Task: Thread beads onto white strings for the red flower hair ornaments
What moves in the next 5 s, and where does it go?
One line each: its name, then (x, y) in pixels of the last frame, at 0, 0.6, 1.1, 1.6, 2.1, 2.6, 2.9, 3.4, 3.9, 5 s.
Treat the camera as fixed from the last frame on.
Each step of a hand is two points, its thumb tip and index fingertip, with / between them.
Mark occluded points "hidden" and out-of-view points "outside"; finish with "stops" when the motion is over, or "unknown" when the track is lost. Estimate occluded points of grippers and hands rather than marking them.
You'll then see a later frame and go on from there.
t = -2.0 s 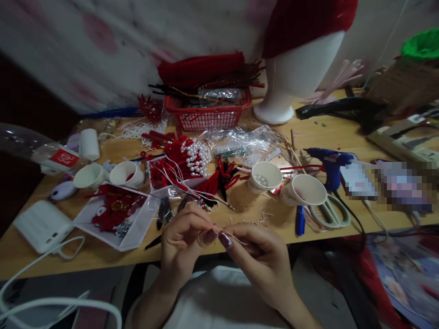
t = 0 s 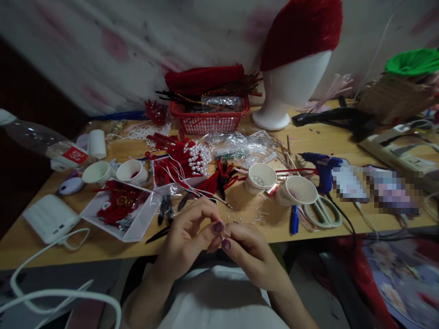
white string with beads: (223, 235) (211, 217) (210, 199) (209, 205) (210, 205) (210, 209) (210, 209) (211, 208) (208, 204) (220, 206)
left hand: (221, 222)/(221, 230) (198, 190)/(194, 194) (198, 183)/(193, 187) (203, 192)/(203, 194) (211, 204)/(213, 197) (213, 201)/(212, 195) (209, 199)/(211, 197) (207, 197)/(211, 199) (205, 199)/(212, 195) (221, 211)/(226, 219)
right hand: (221, 240)/(208, 257) (220, 227)/(213, 234) (225, 221)/(225, 207) (215, 212)/(211, 218) (213, 213)/(217, 224) (212, 213)/(211, 224) (213, 215)/(207, 226) (215, 216)/(209, 231) (213, 212)/(208, 227) (229, 217)/(228, 202)

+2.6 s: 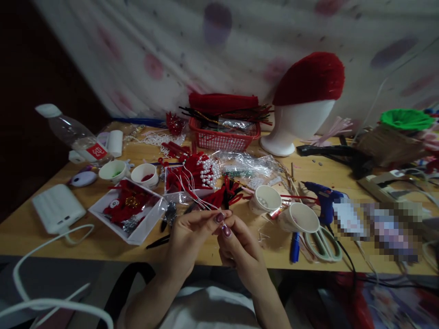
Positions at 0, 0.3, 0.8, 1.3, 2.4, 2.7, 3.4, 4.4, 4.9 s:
white string with beads: (223, 222) (222, 222) (222, 221) (220, 217) (231, 221) (233, 223) (248, 246) (220, 242) (219, 258)
blue hot glue gun: (324, 196) (324, 196) (324, 196) (324, 196) (324, 196) (324, 196) (324, 196) (299, 242) (279, 278)
left hand: (227, 215)/(225, 209) (224, 213)/(224, 211) (221, 211)/(223, 213) (220, 212)/(223, 209) (230, 226)/(235, 234) (235, 235)/(240, 245) (246, 242)/(237, 252) (216, 241)/(217, 238) (211, 251)/(212, 256)
right hand: (225, 227)/(221, 238) (226, 228)/(217, 239) (226, 230)/(216, 244) (226, 226)/(217, 240) (239, 233)/(240, 218) (238, 228)/(240, 236) (303, 242)/(298, 258) unknown

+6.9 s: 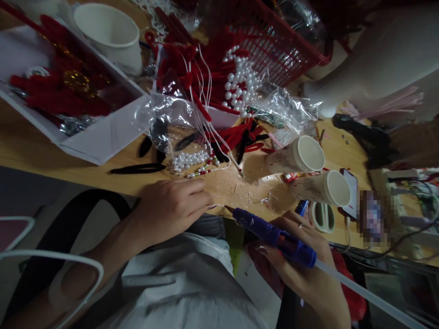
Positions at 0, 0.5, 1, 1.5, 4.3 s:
white string with beads: (216, 207) (216, 205) (217, 206) (216, 205) (269, 214)
blue hot glue gun: (274, 236) (280, 239) (281, 246) (280, 245) (430, 188)
left hand: (211, 199)/(207, 206) (211, 199)/(206, 205) (211, 200)/(204, 205) (209, 200)/(205, 205) (291, 217)/(245, 203)
right hand: (262, 240)/(267, 240) (264, 240)/(270, 241) (263, 245)/(268, 244) (256, 240)/(269, 247) (312, 254)/(344, 235)

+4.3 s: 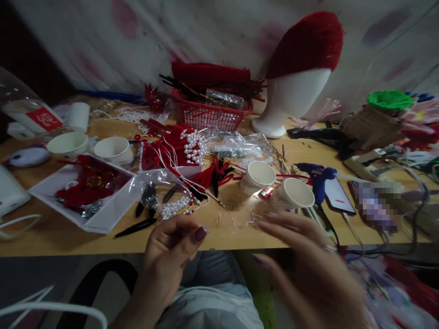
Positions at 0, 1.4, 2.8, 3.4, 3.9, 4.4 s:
white string with beads: (207, 230) (199, 242) (189, 237) (201, 244) (170, 225) (202, 237)
left hand: (209, 228)/(199, 228) (192, 237)/(188, 242) (177, 230)/(176, 230) (200, 236)/(193, 242) (171, 223)/(164, 225) (203, 235)/(194, 233)
right hand: (267, 256)/(270, 230) (209, 236)/(206, 247) (241, 220)/(236, 233) (212, 239)/(205, 250) (267, 216)/(256, 237) (208, 238)/(207, 231)

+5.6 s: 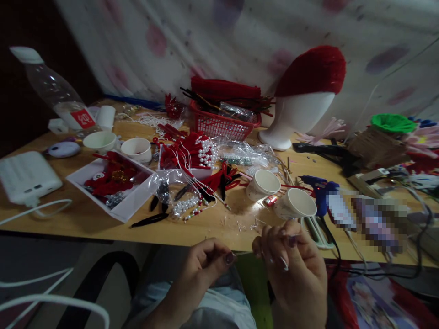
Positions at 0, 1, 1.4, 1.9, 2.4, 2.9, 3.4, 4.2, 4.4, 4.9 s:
white string with beads: (237, 256) (217, 232) (214, 204) (222, 191) (228, 188) (218, 195) (224, 196) (231, 202) (231, 204) (227, 220)
small green bead: hidden hidden hidden hidden hidden (214, 189) (223, 189) (229, 197) (230, 199) hidden
left hand: (238, 251)/(233, 260) (218, 222)/(211, 227) (134, 156)/(138, 157) unknown
right hand: (286, 234)/(281, 248) (220, 232)/(210, 233) (219, 210)/(215, 213) (228, 196)/(225, 200) (234, 191)/(231, 196) (221, 204)/(217, 204) (227, 207)/(223, 210) (233, 210)/(228, 210) (234, 212)/(228, 208) (231, 228)/(225, 221)

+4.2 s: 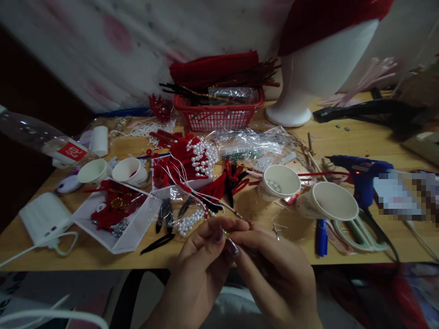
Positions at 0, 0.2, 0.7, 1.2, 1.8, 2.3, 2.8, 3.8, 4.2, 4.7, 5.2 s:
white string with beads: (228, 239) (230, 239) (229, 256) (233, 257) (212, 242) (232, 252) (243, 259) (272, 258) (288, 261) (284, 252) (286, 254)
left hand: (226, 229)/(228, 220) (230, 232)/(228, 226) (225, 250)/(221, 256) (233, 251)/(229, 255) (168, 224)/(170, 229) (226, 251)/(225, 254) (237, 256)/(237, 258) (257, 155)/(261, 153) (272, 146)/(264, 149) (245, 150)/(238, 146) (269, 154)/(271, 154)
right hand: (233, 246)/(225, 249) (236, 247)/(226, 246) (236, 263)/(226, 258) (238, 257)/(230, 255) (253, 246)/(248, 249) (242, 274)/(239, 242) (240, 268)/(237, 270) (288, 265)/(276, 276) (308, 269)/(285, 277) (303, 261)/(286, 271) (305, 259)/(287, 271)

